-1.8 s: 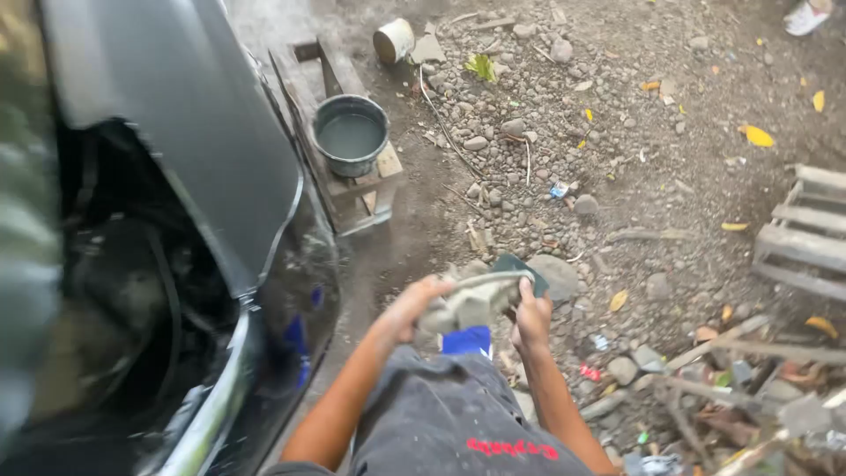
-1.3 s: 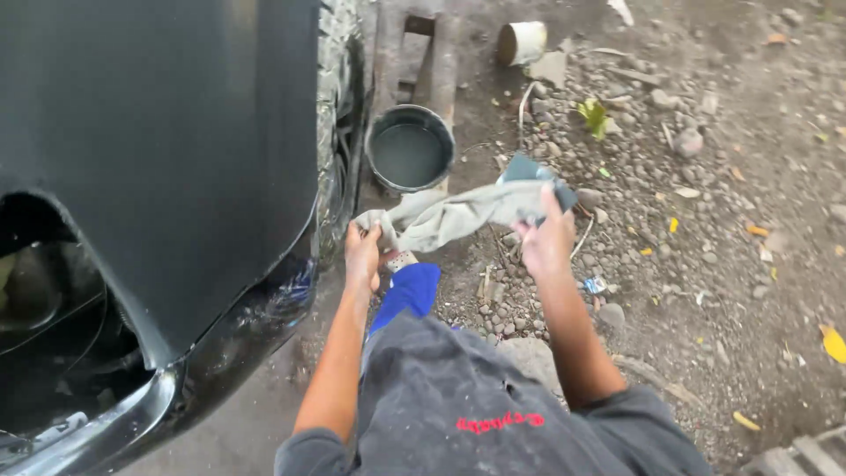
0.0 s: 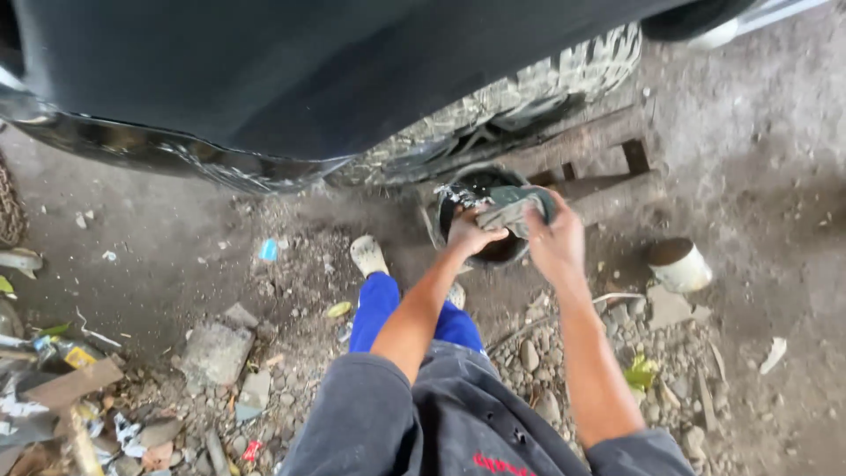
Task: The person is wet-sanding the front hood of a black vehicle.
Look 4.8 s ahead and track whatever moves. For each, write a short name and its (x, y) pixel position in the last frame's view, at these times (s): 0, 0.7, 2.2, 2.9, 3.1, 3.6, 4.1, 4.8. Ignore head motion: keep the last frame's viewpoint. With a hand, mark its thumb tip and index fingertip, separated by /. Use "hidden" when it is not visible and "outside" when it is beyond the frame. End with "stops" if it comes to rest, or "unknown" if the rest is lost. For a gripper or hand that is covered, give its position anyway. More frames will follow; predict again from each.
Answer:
beige cloth rag: (505, 214) (577, 234) (371, 222) (7, 285) outside outside outside outside
dark green-gray sandpaper piece: (529, 201) hidden (339, 189) outside outside outside outside outside
left hand: (505, 235)/(489, 207) (582, 260)/(579, 231) (381, 248)/(366, 203) (21, 274)/outside outside outside outside outside
right hand: (527, 203)/(528, 187) (554, 228)/(546, 216) (396, 204)/(361, 196) outside outside outside outside outside

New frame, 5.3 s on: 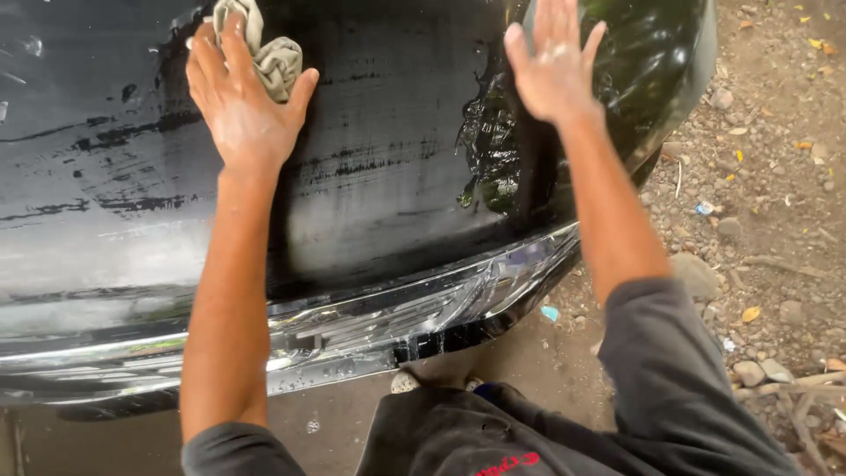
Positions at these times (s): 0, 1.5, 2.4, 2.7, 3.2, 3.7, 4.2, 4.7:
beige cloth rag: (262, 56) (265, 35) (235, 55) (216, 40) (204, 40) (207, 46) (229, 82) (222, 47)
dark green-gray sandpaper piece: (542, 24) (551, 146) (567, 104) (525, 111) (519, 99) (565, 81) (583, 95) (637, 102)
left hand: (306, 83)/(231, 23) (298, 74)/(245, 15) (280, 78)/(210, 24) (257, 67)/(195, 28) (245, 73)/(183, 36) (248, 77)/(185, 37) (248, 84)/(169, 46) (252, 74)/(187, 31)
right hand: (507, 42)/outside (534, 166)/(564, 111) (546, 147)/(568, 94) (485, 153)/(506, 95) (483, 132)/(509, 57) (528, 125)/(553, 61) (565, 119)/(589, 62) (618, 114)/(654, 82)

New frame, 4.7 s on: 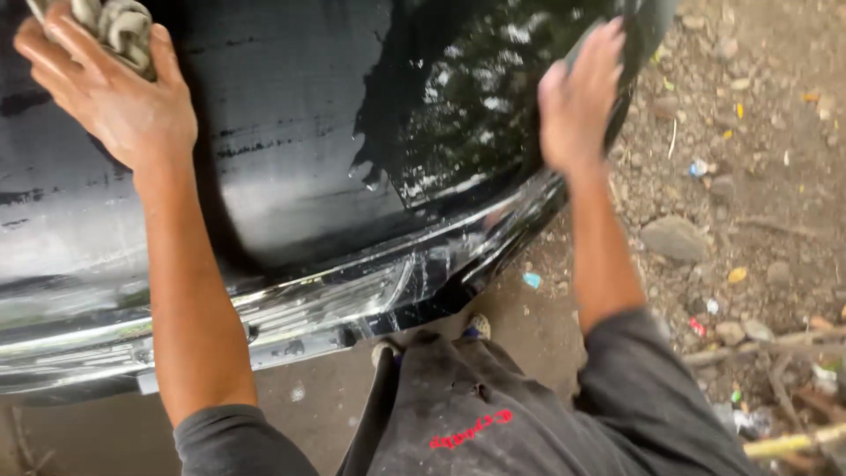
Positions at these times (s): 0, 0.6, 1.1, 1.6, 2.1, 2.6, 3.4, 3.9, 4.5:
beige cloth rag: (112, 29) (156, 53) (452, 147) (634, 15) (499, 115) (416, 164) (541, 99) (538, 85) (523, 112)
dark green-gray sandpaper piece: (582, 50) (572, 87) (612, 98) (646, 109) (543, 178) (549, 88) (619, 63) outside hidden
left hand: (155, 55)/(65, 15) (195, 85)/(132, 52) (496, 161)/(457, 131) (633, 25)/(625, 1) (499, 128)/(485, 102) (441, 154)/(416, 162) (556, 95)/(547, 89) (549, 80)/(539, 67) (531, 97)/(514, 115)
right hand: (558, 66)/(602, 26) (545, 101)/(588, 53) (621, 95)/(635, 45) (630, 166)/(633, 124) (562, 194)/(544, 163) (541, 126)/(535, 81) (638, 54)/(623, 47) outside outside

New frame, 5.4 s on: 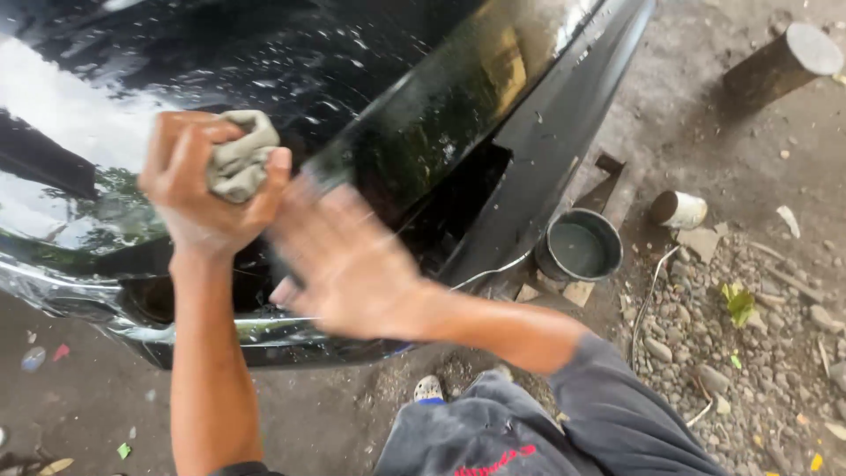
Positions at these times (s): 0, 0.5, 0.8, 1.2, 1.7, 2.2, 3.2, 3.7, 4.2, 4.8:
beige cloth rag: (241, 156) (171, 332) (212, 343) (417, 288) (485, 366) outside (26, 355) (11, 263) outside (45, 360)
dark green-gray sandpaper piece: (321, 182) (562, 172) (624, 169) (607, 278) hidden hidden hidden hidden hidden hidden
left hand: (270, 158)/(235, 149) (163, 326)/(157, 323) (204, 340)/(198, 326) (440, 266)/(404, 265) (496, 349)/(478, 348) outside (28, 342)/(34, 342) (17, 257)/(18, 260) outside/(8, 250) (30, 339)/(44, 349)

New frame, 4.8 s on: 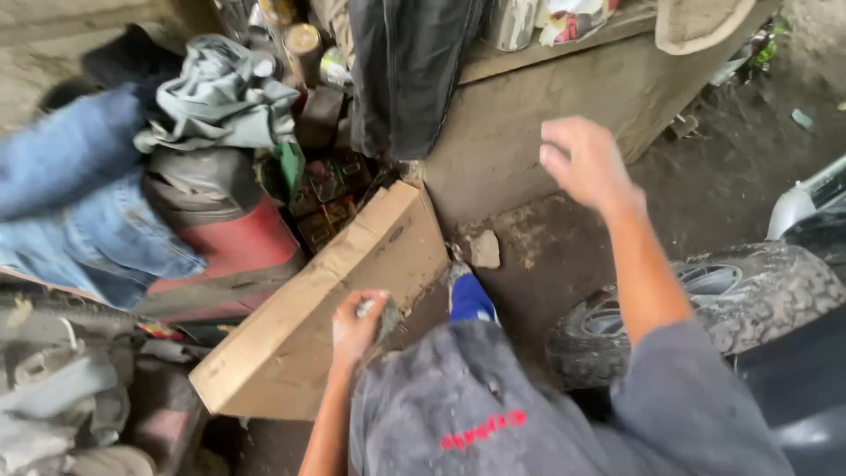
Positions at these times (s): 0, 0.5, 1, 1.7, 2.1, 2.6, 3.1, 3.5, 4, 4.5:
beige cloth rag: (375, 315) (353, 376) (390, 330) (391, 309) (402, 299) (417, 299) (423, 286) (479, 232) (438, 215) (451, 145)
light gray sandpaper sheet: hidden hidden hidden hidden (590, 158) (594, 184) (590, 132) (519, 170) (491, 176) (506, 152)
left hand: (384, 289)/(378, 291) (358, 351)/(352, 355) (400, 312)/(391, 316) (402, 291)/(392, 296) (413, 282)/(403, 286) (430, 284)/(418, 288) (431, 273)/(427, 271) (490, 213)/(495, 181) (451, 182)/(449, 176) (480, 133)/(482, 136)
right hand: (544, 152)/(547, 131) (557, 195)/(563, 175) (574, 190)/(573, 176) (577, 180)/(576, 177) (570, 176)/(570, 178) (562, 216)/(572, 203) (603, 156)/(610, 156) (542, 196)/(537, 166) (487, 195)/(490, 181) (489, 151)/(512, 144)

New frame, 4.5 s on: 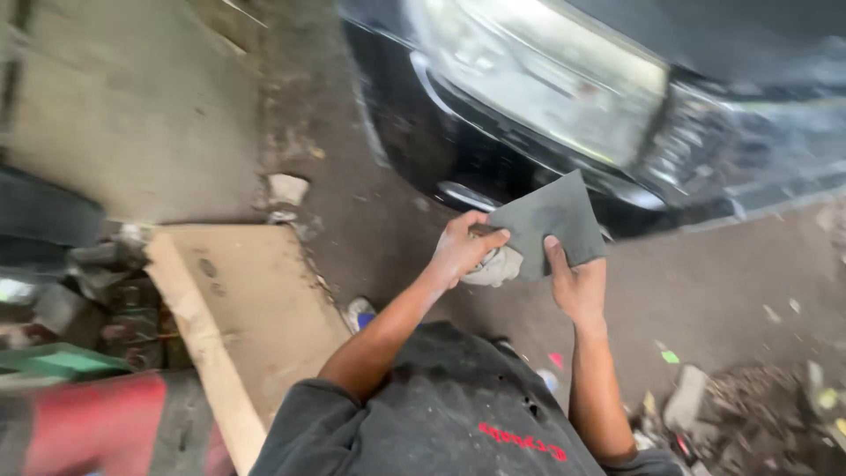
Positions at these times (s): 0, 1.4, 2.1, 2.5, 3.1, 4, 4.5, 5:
beige cloth rag: (493, 263) (754, 371) outside outside outside outside outside outside
light gray sandpaper sheet: (550, 225) (803, 419) outside outside outside outside outside outside
left hand: (507, 232)/(499, 228) (796, 392)/(794, 385) outside outside outside outside outside outside
right hand: (551, 243)/(559, 218) (803, 431)/(834, 426) outside outside outside outside outside outside

